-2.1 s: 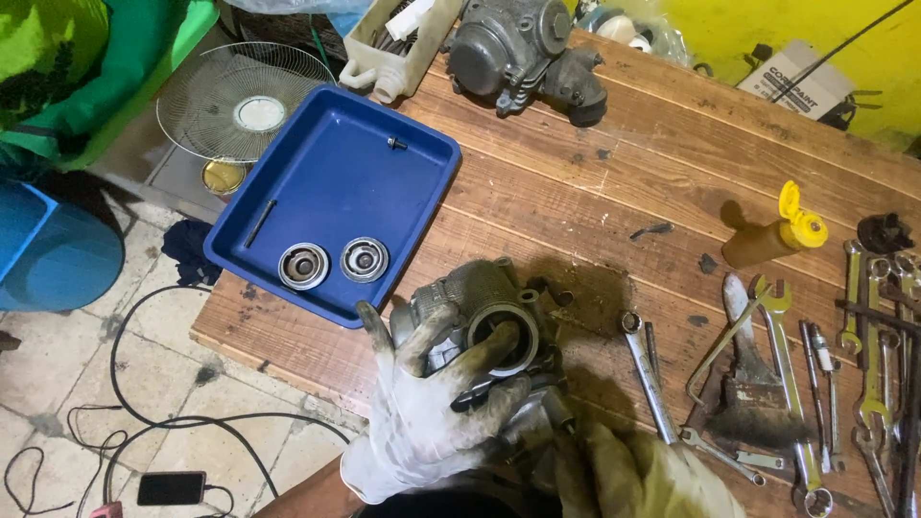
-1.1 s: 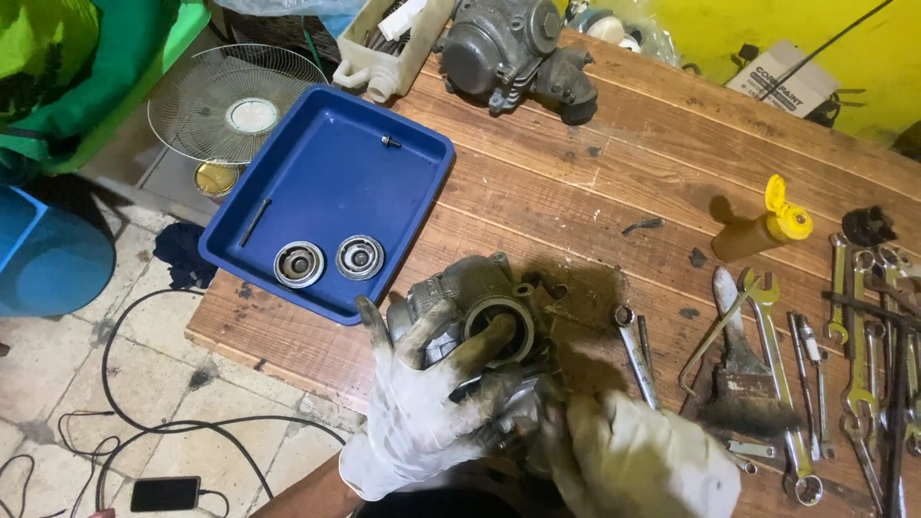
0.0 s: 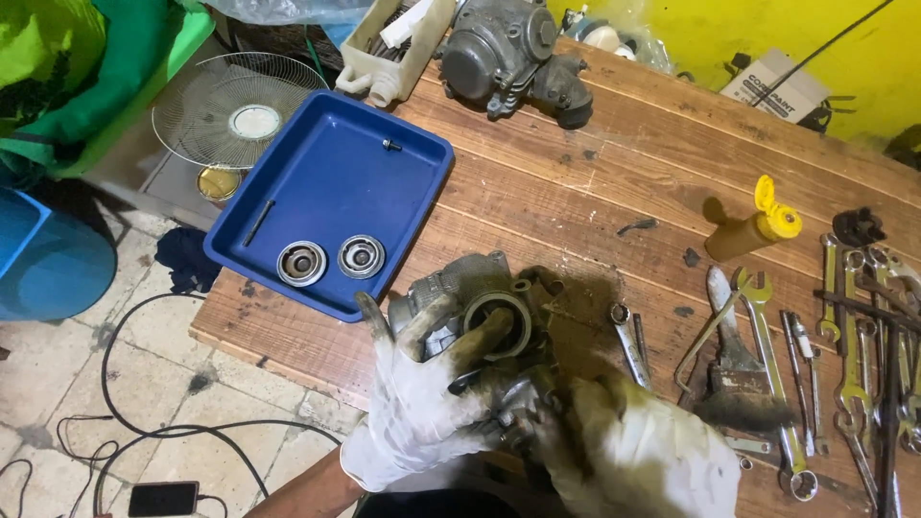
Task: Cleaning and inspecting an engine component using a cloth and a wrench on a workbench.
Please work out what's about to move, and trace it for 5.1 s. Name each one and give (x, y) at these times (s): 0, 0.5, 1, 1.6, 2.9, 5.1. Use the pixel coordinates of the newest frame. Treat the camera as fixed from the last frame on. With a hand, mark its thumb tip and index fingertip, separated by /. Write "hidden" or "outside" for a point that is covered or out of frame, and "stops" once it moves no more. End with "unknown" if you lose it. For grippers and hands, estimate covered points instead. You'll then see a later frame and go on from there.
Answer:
grey metal cylinder head with round opening: (479, 353) (476, 353) (475, 352) (475, 354) (470, 354) (441, 336)
left hand: (525, 423)/(524, 374) (525, 437)/(517, 372) (521, 443)/(517, 372) (520, 437)/(518, 374) (523, 410)/(513, 370) (462, 375)/(475, 359)
right hand: (539, 429)/(579, 402) (538, 419)/(581, 399) (538, 409)/(580, 403) (530, 412)/(583, 399) (558, 427)/(590, 420) (514, 348)/(511, 276)

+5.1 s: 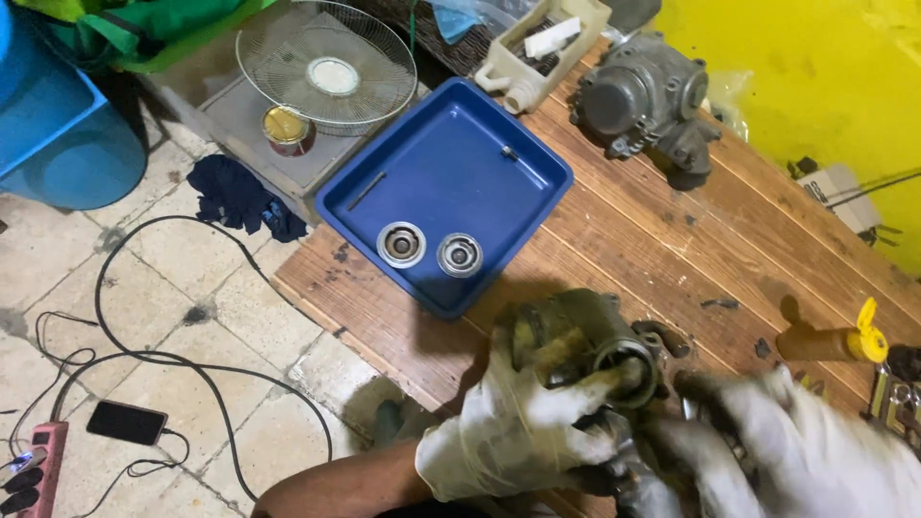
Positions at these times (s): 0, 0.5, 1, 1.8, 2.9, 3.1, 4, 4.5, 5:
grey metal cylinder head with round opening: (597, 374) (597, 370) (597, 365) (601, 388) (655, 407) (657, 412) (666, 411) (662, 408) (671, 417)
long dark bolt: (366, 190) (371, 174) (429, 185) hidden (757, 475) (720, 457) outside hidden hidden
right hand: (662, 405)/(664, 332) (400, 195)/(378, 187) (458, 167)/(442, 156) outside/(723, 505) outside (751, 493)/outside outside outside (704, 513)/(714, 492)

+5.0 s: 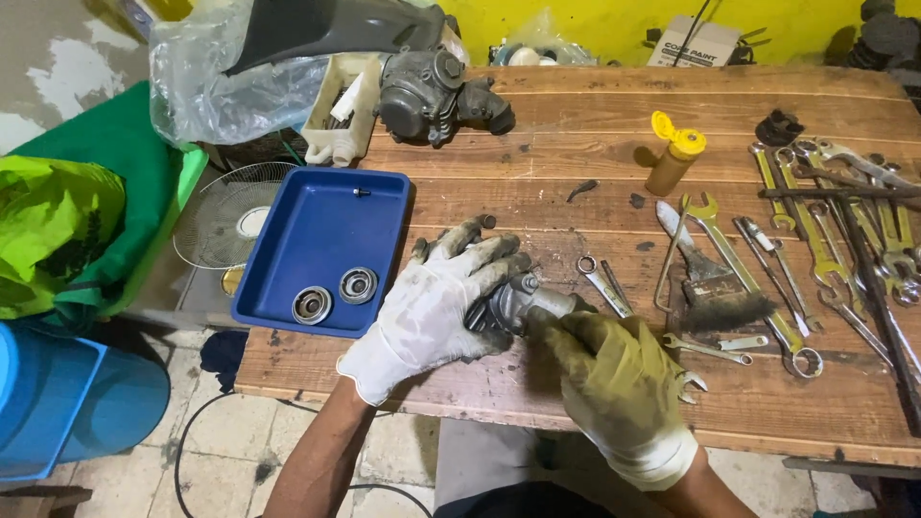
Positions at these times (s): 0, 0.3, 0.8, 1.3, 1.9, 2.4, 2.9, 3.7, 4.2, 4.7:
grey metal cylinder head with round opening: (492, 295) (492, 296) (489, 298) (495, 297) (495, 295) (491, 296) (496, 297) (494, 305) (515, 315) (513, 317)
left hand: (504, 338)/(527, 257) (500, 340)/(528, 257) (499, 337)/(525, 256) (513, 344)/(528, 259) (502, 342)/(524, 255) (502, 336)/(526, 254) (515, 337)/(529, 261) (526, 350)/(547, 287) (551, 360)/(579, 313) (551, 354)/(574, 309)
right hand: (588, 349)/(543, 326) (581, 353)/(550, 328) (560, 353)/(541, 316) (544, 350)/(539, 321) (533, 349)/(529, 313) (534, 349)/(527, 321) (534, 350)/(538, 311) (581, 357)/(572, 342) (596, 382)/(600, 366) (590, 378)/(597, 366)

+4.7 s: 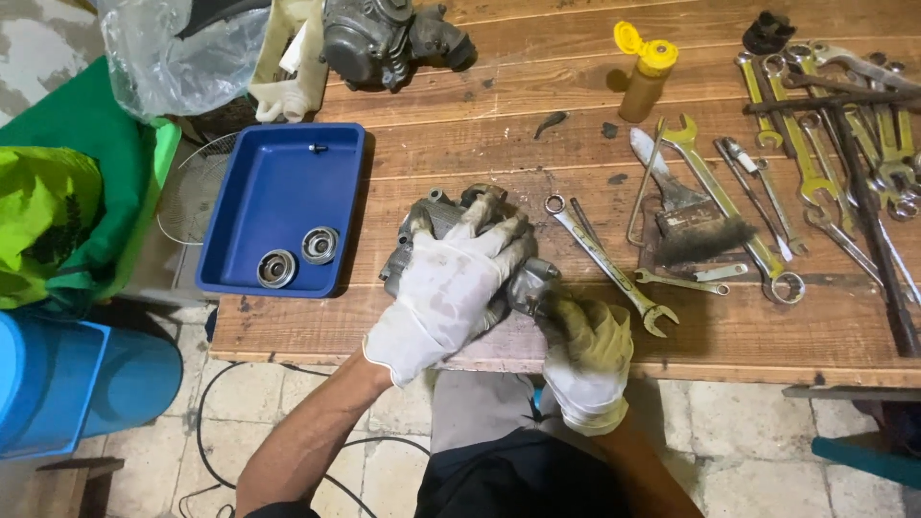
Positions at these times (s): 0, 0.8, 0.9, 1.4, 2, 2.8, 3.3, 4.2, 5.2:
grey metal cylinder head with round opening: (465, 262) (360, 231) (341, 232) (313, 250) (331, 254) (336, 263) stops
left hand: (507, 297)/(528, 249) (384, 220)/(363, 150) (364, 217)/(336, 143) (330, 241)/(299, 168) (320, 240)/(294, 192) (320, 234)/(285, 206) (335, 245)/(301, 208) (338, 235)/(298, 218) (334, 237)/(300, 220)
right hand: (546, 318)/(552, 305) (362, 185)/(357, 172) (336, 181)/(328, 168) (284, 217)/(266, 199) (276, 229)/(279, 215) (275, 232)/(283, 218) (273, 229)/(279, 211) (265, 241)/(269, 218) (258, 238)/(277, 212)

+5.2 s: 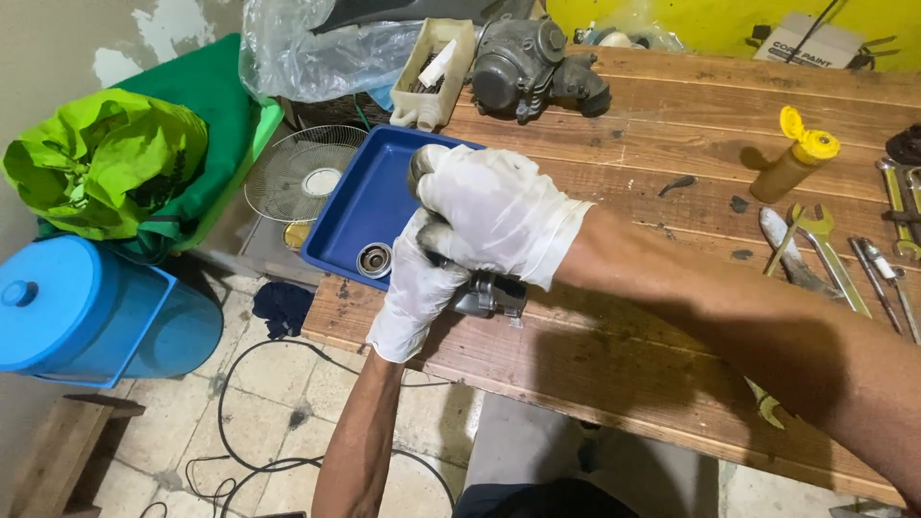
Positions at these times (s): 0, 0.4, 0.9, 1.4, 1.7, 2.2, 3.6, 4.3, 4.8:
grey metal cylinder head with round opening: (484, 279) (484, 267) (496, 251) (495, 251) (490, 251) stops
left hand: (482, 250)/(454, 227) (480, 261)/(425, 179) (460, 222)/(441, 212) (458, 227)/(446, 216) (463, 221)/(436, 209) (453, 226)/(441, 222) (459, 228)/(442, 225) (452, 224)/(444, 215) (450, 231)/(444, 224)
right hand: (424, 236)/(444, 215) (439, 229)/(439, 197) (499, 191)/(464, 179) (494, 161)/(481, 183) (434, 177)/(439, 166) (424, 193)/(429, 160) (434, 182)/(428, 171) stops

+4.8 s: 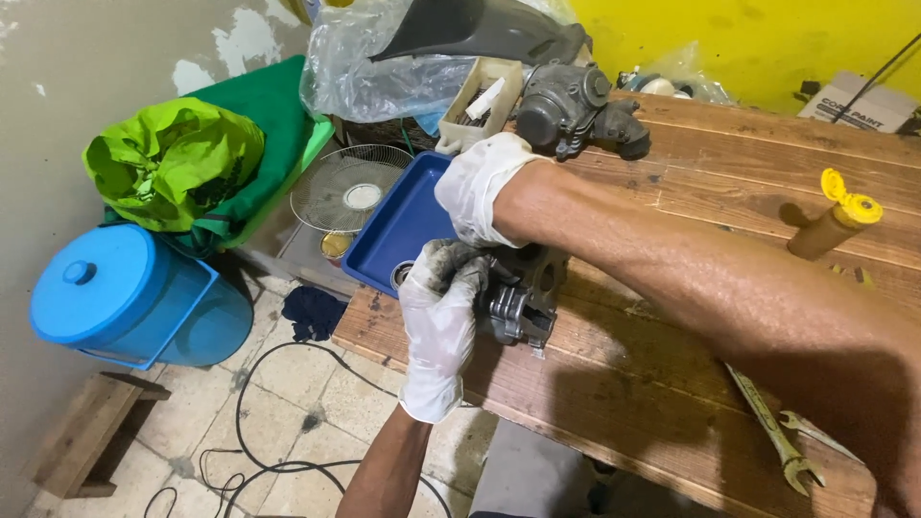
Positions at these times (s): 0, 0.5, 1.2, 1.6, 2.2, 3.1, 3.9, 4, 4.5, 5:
right hand: (467, 214)/(471, 200) (464, 217)/(465, 196) (473, 224)/(470, 194) (466, 215)/(466, 198) (460, 223)/(470, 197) (464, 227)/(469, 198) (455, 232)/(465, 204) (464, 226)/(466, 199) (470, 223)/(473, 193) (458, 233)/(468, 199)

